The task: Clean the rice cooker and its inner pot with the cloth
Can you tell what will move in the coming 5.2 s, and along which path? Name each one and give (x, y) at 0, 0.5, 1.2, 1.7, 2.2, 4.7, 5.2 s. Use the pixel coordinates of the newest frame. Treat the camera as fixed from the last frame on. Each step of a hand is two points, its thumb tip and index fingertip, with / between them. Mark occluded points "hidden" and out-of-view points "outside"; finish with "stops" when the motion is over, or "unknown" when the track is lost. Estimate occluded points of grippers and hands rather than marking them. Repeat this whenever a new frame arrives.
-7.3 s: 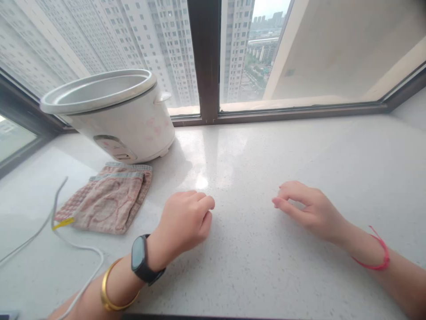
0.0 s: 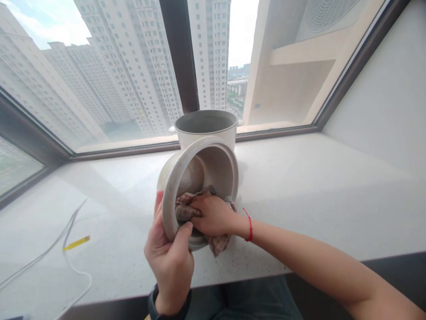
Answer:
metal inner pot: (198, 191) (207, 194) (203, 194) (196, 192) (202, 189) (211, 201) (217, 201)
pink patterned cloth: (203, 216) (224, 191) (214, 218) (206, 220) (219, 208) (229, 222) (233, 224)
left hand: (188, 220)/(172, 203) (189, 217)/(172, 194) (179, 198)/(174, 161) (192, 223)/(170, 206) (180, 206)/(168, 196) (177, 196)/(159, 170) (181, 189)/(165, 162)
right hand: (192, 218)/(191, 218) (219, 205)/(218, 202) (217, 257)/(213, 221) (215, 248)/(206, 225) (228, 234)/(222, 212) (251, 250)/(240, 227) (248, 245)/(242, 230)

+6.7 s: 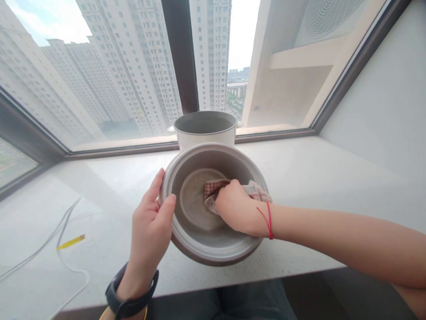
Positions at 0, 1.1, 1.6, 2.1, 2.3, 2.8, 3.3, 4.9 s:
metal inner pot: (213, 204) (220, 208) (210, 204) (192, 195) (187, 196) (187, 196) (203, 198) (193, 201)
pink patterned cloth: (226, 193) (187, 163) (280, 218) (293, 206) (294, 205) (301, 203) hidden (222, 211)
left hand: (175, 193)/(160, 172) (180, 187)/(177, 178) (171, 204)/(156, 194) (145, 214)/(125, 206) (144, 216)/(122, 208) (149, 220)/(121, 213) (163, 223)/(138, 215) (195, 238)/(190, 260)
right hand: (230, 214)/(226, 217) (195, 174)/(180, 152) (270, 193)/(268, 190) (291, 193)/(292, 202) (295, 191)/(300, 200) (304, 190)/(308, 199) unknown

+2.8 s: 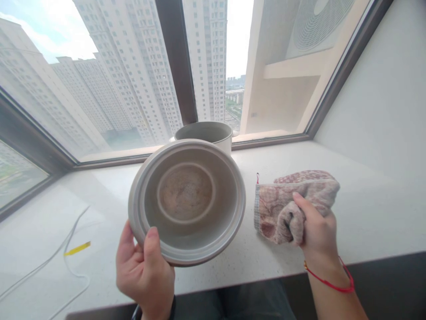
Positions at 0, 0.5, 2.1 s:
metal inner pot: (187, 202) (202, 203) (193, 206)
pink patterned cloth: (292, 206) hidden (216, 213)
left hand: (154, 223)/(130, 218) (167, 226)/(145, 220) (195, 239)/(191, 258)

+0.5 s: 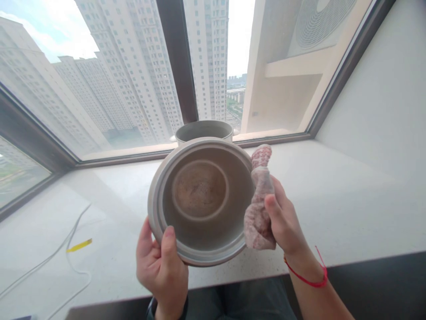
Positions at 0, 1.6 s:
metal inner pot: (202, 201) (193, 203)
left hand: (167, 223)/(145, 217) (194, 236)/(190, 255)

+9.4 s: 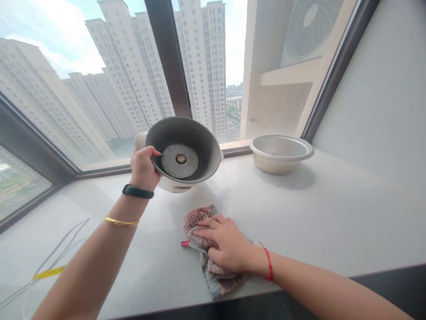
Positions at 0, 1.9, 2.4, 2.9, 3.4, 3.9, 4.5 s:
pink patterned cloth: (210, 249) (212, 188) (198, 213) (203, 210) (209, 207) (217, 202) (215, 203)
right hand: (210, 252)/(192, 234) (210, 187)/(203, 174) (177, 192)/(177, 202) unknown

